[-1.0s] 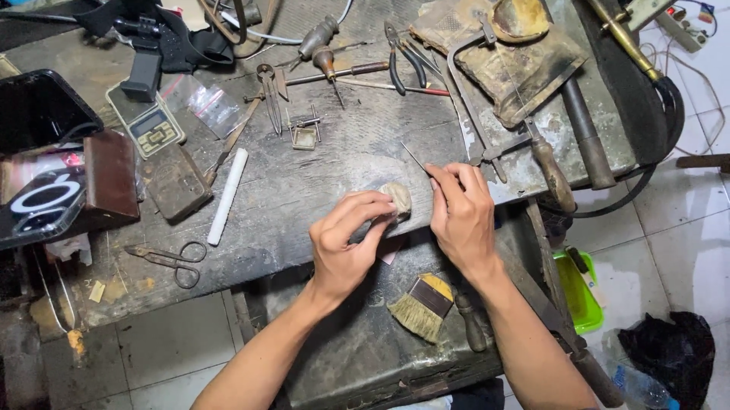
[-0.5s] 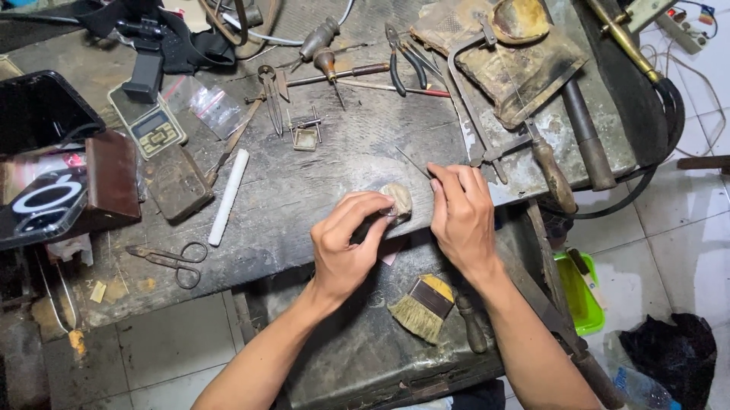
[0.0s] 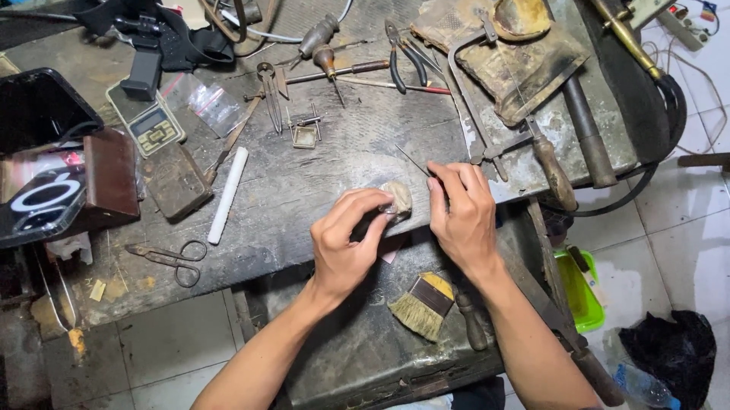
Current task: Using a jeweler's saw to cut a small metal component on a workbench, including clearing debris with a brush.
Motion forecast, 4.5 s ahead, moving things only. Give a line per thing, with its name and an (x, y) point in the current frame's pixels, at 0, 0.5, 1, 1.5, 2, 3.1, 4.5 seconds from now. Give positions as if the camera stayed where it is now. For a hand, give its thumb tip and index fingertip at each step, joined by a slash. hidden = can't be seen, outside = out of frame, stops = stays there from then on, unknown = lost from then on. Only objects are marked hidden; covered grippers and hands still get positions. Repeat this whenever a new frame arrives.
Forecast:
right hand: (433, 179)/(429, 168) (435, 178)/(429, 169) (434, 179)/(429, 169) (433, 178)/(430, 168) (433, 178)/(429, 169) (434, 178)/(430, 169) (543, 158)/(559, 145)

